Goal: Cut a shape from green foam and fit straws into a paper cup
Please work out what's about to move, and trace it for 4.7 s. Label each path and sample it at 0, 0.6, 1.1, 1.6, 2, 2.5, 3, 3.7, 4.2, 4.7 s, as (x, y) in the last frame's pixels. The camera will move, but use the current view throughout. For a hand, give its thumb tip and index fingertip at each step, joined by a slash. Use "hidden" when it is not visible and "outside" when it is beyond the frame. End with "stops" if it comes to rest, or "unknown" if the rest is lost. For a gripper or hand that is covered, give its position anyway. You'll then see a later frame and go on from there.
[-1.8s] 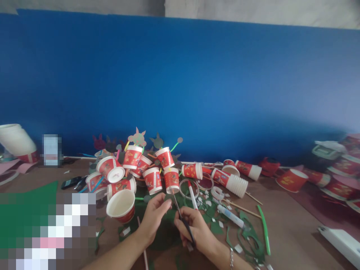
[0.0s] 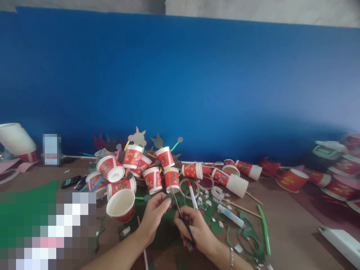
left hand: (171, 198)/(167, 208) (173, 200)/(168, 208) (173, 200)/(169, 207) (173, 200)/(168, 208) (175, 201)/(172, 209) (175, 205)/(173, 211) (174, 204)/(171, 209) (173, 200)/(168, 210) stops

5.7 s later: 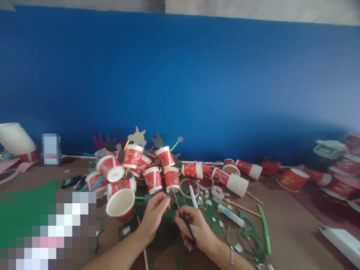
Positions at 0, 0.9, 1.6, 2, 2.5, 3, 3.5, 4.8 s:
left hand: (171, 197)/(168, 208) (170, 198)/(167, 208) (175, 203)/(172, 210) (175, 203)/(171, 210) (173, 199)/(170, 209) (173, 201)/(169, 210) (173, 199)/(168, 209) (171, 199)/(168, 208)

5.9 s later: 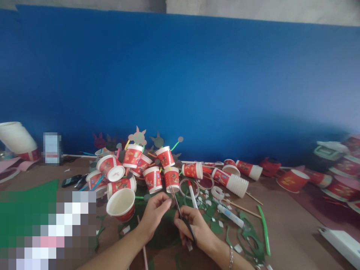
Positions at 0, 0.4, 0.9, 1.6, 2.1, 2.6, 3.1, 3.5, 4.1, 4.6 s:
black-handled scissors: (182, 216) (182, 216) (182, 217) (192, 203) (188, 200) (179, 204) (185, 207) (183, 214) (193, 206) (181, 216)
left hand: (172, 200)/(168, 208) (172, 200)/(168, 208) (172, 200)/(168, 209) (167, 211)/(168, 208) (164, 212)/(171, 208) (166, 215)/(175, 213) (168, 211)/(174, 213) (173, 200)/(172, 211) (175, 201)/(172, 209) (170, 197)/(169, 205)
right hand: (172, 220)/(175, 223) (172, 221)/(175, 223) (173, 219)/(177, 224) (183, 203)/(186, 198) (186, 205)/(183, 195) (185, 216)/(178, 203) (189, 215)/(183, 201) (189, 219)/(182, 206) (182, 205)/(185, 200) (173, 221)/(173, 220)

